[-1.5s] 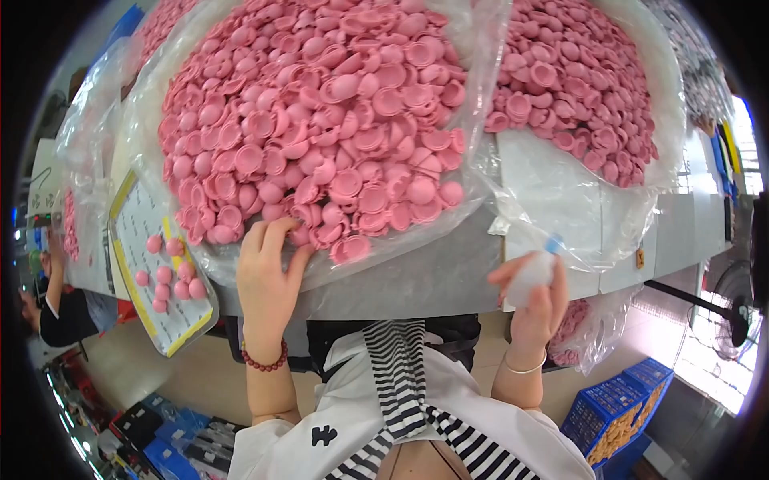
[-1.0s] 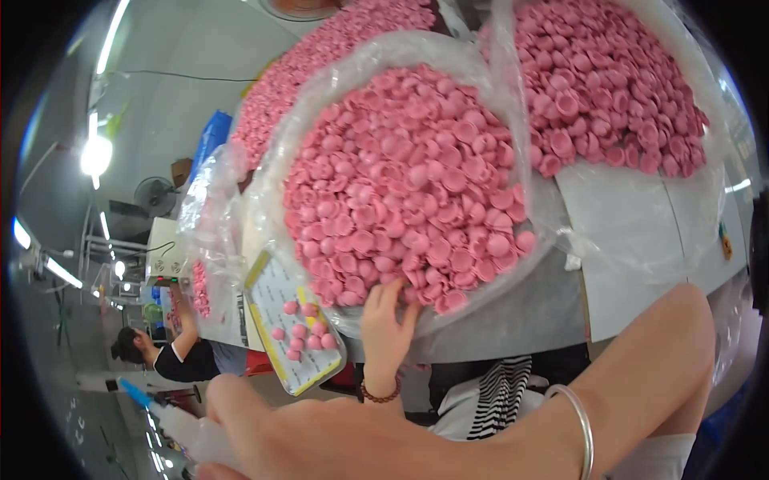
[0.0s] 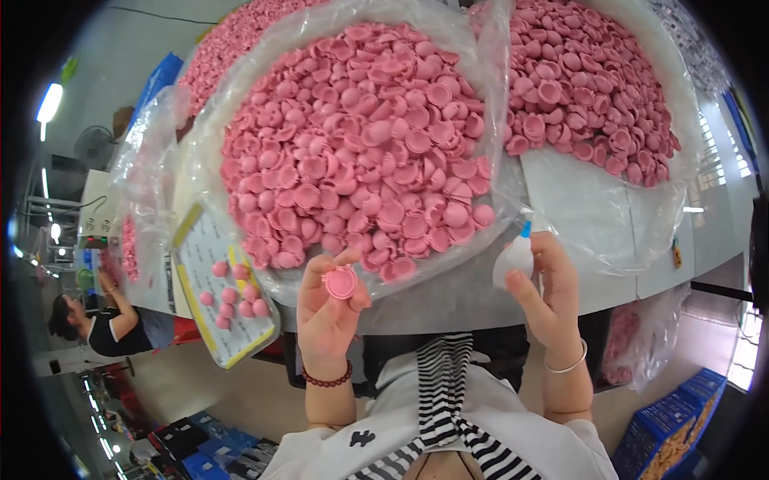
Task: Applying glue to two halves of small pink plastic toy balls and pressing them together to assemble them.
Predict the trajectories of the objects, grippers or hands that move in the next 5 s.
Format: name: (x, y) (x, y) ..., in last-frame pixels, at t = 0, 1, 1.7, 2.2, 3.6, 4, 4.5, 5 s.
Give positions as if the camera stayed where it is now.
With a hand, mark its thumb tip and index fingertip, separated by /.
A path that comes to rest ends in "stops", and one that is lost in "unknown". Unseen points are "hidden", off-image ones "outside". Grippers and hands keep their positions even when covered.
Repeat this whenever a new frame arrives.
white glue bottle with blue nozzle: (514, 260) (576, 267) stops
pink plastic half shell: (340, 282) (378, 321) (383, 327) (375, 321) (374, 318) stops
left hand: (327, 297)/(329, 264) (357, 328)/(365, 302) (367, 334)/(368, 314) (355, 331)/(358, 306) (355, 328)/(358, 304) (353, 329)/(356, 304) stops
right hand: (515, 273)/(523, 250) outside/(399, 469) outside/(432, 450) outside (644, 467)/(601, 451) (648, 448)/(602, 434) (635, 453)/(587, 438) (635, 456)/(592, 435)

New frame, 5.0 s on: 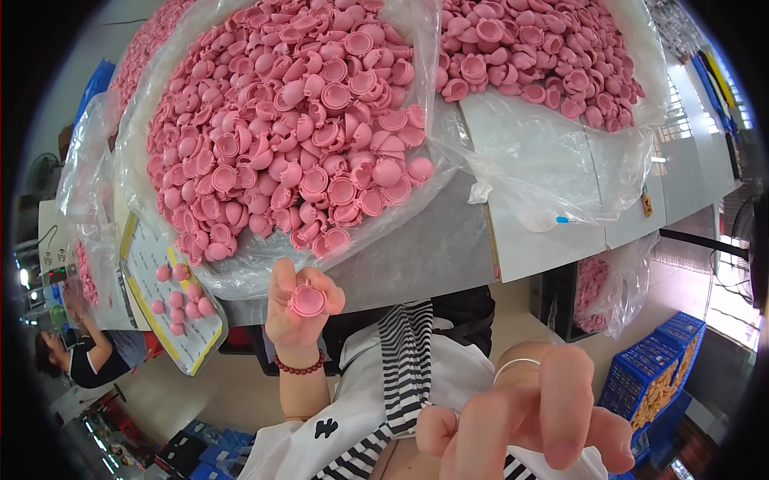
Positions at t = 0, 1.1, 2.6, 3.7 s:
white glue bottle with blue nozzle: (540, 218) (540, 218) (540, 218) (477, 329)
pink plastic half shell: (306, 300) (301, 307) (299, 301) (395, 294)
left hand: (288, 319)/(286, 289) (287, 320)/(285, 295) (282, 316)/(283, 272) (388, 325)/(380, 266)
right hand: (636, 464)/(584, 467) outside outside/(520, 446) (508, 391)/(488, 289)

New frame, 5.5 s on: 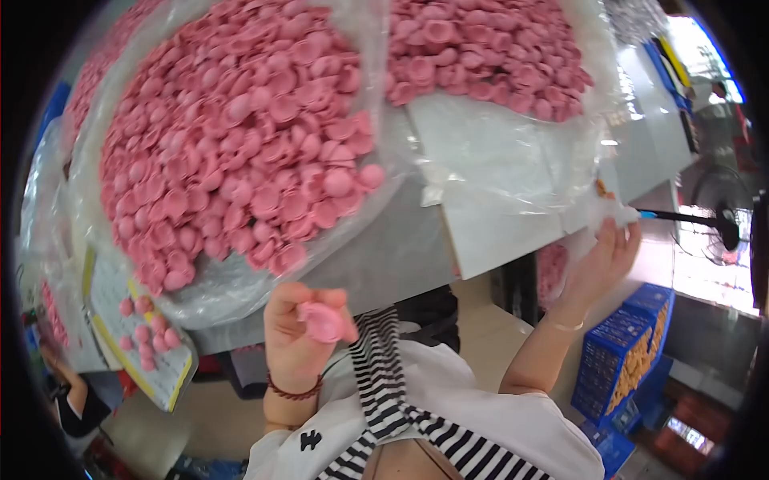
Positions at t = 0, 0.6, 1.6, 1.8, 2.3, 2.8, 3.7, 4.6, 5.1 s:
white glue bottle with blue nozzle: (610, 215) (604, 188) stops
pink plastic half shell: (321, 322) (327, 308) (304, 321) (310, 328) (312, 331) (330, 297) (375, 280) (370, 280) (307, 284)
pink plastic half shell: hidden hidden hidden hidden hidden (395, 246) (386, 273) (379, 276) (307, 284)
left hand: (321, 342)/(309, 282) (308, 332)/(311, 270) (292, 343)/(290, 286) (294, 350)/(295, 295) (295, 350)/(299, 302) (317, 326)/(320, 269) (373, 299)/(365, 262) (384, 299)/(366, 256) (270, 283)/(326, 272)
right hand: (607, 228)/(623, 212) (551, 119)/(563, 112) (405, 260)/(389, 250) (387, 205)/(362, 156) (528, 102)/(534, 77) (420, 262)/(404, 242) (394, 287)/(387, 255) (391, 288)/(393, 281) (624, 210)/(643, 218)

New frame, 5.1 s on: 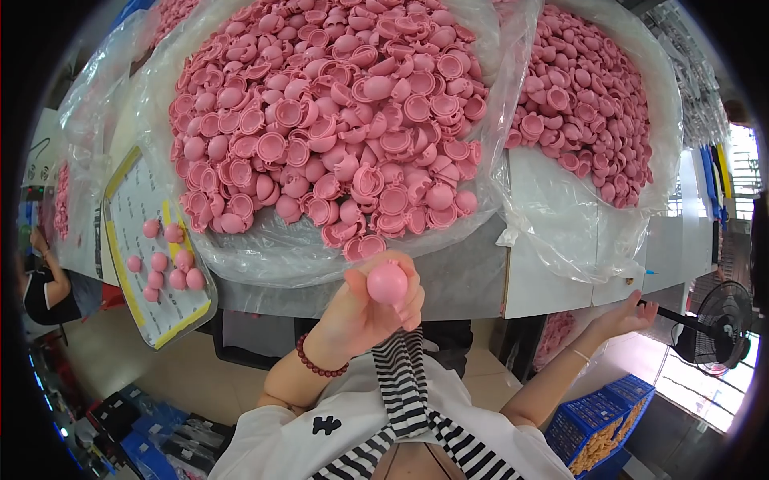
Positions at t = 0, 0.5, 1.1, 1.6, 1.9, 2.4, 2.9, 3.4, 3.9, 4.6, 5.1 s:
white glue bottle with blue nozzle: (627, 271) (640, 296) (597, 303) (585, 304) (523, 304) (545, 361) (527, 370) (534, 359) (556, 347) (629, 276) (629, 276)
pink plastic half shell: (387, 283) (265, 273) hidden hidden hidden hidden hidden hidden hidden hidden hidden
pink plastic half shell: (387, 283) (265, 273) hidden hidden hidden hidden hidden hidden hidden hidden hidden
pink plastic half shell: hidden hidden (232, 229) (239, 239) (372, 317) (450, 316) (444, 322) (442, 323) (435, 314) (430, 315) (439, 340)
left hand: (349, 271)/(407, 277) (254, 287)/(246, 259) (247, 231)/(228, 221) (247, 247)/(237, 231) (357, 319)/(364, 297) (433, 339)/(444, 292) (430, 355)/(435, 302) (431, 357)/(435, 304) (429, 344)/(428, 297) (415, 343)/(424, 287) (427, 368)/(437, 325)
right hand: (641, 293)/(653, 304) (645, 290)/(641, 287) (607, 314)/(607, 282) (597, 317)/(588, 283) (545, 323)/(516, 275) (535, 423)/(531, 330) (511, 417)/(504, 342) (519, 407)/(517, 329) (561, 384)/(582, 320) (643, 282)/(656, 285) (511, 157)/(518, 142)

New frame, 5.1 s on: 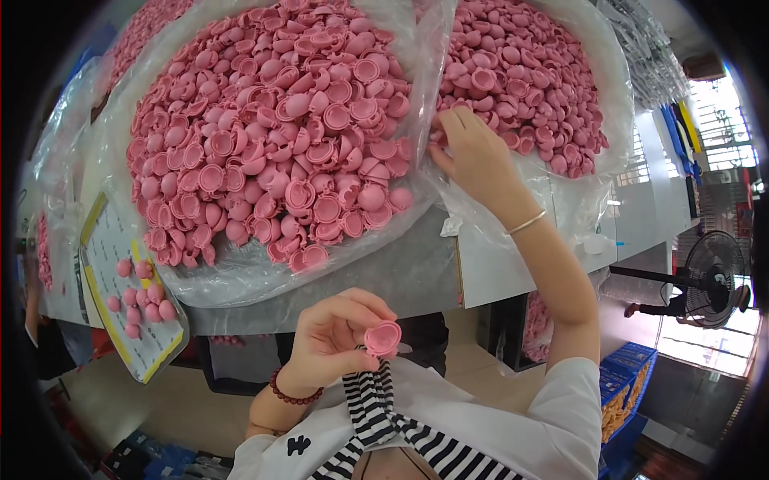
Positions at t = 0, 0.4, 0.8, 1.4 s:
pink plastic half shell: (382, 338) (375, 329) (364, 304) (392, 307)
pink plastic half shell: hidden (437, 171) (448, 250) (403, 300)
left hand: (376, 367)/(377, 324) (367, 359)/(370, 311) (361, 332)/(351, 283) (393, 331)/(385, 284)
right hand: (441, 146)/(445, 130) (454, 171)/(456, 153) (437, 265)/(434, 228) (402, 321)/(404, 284)

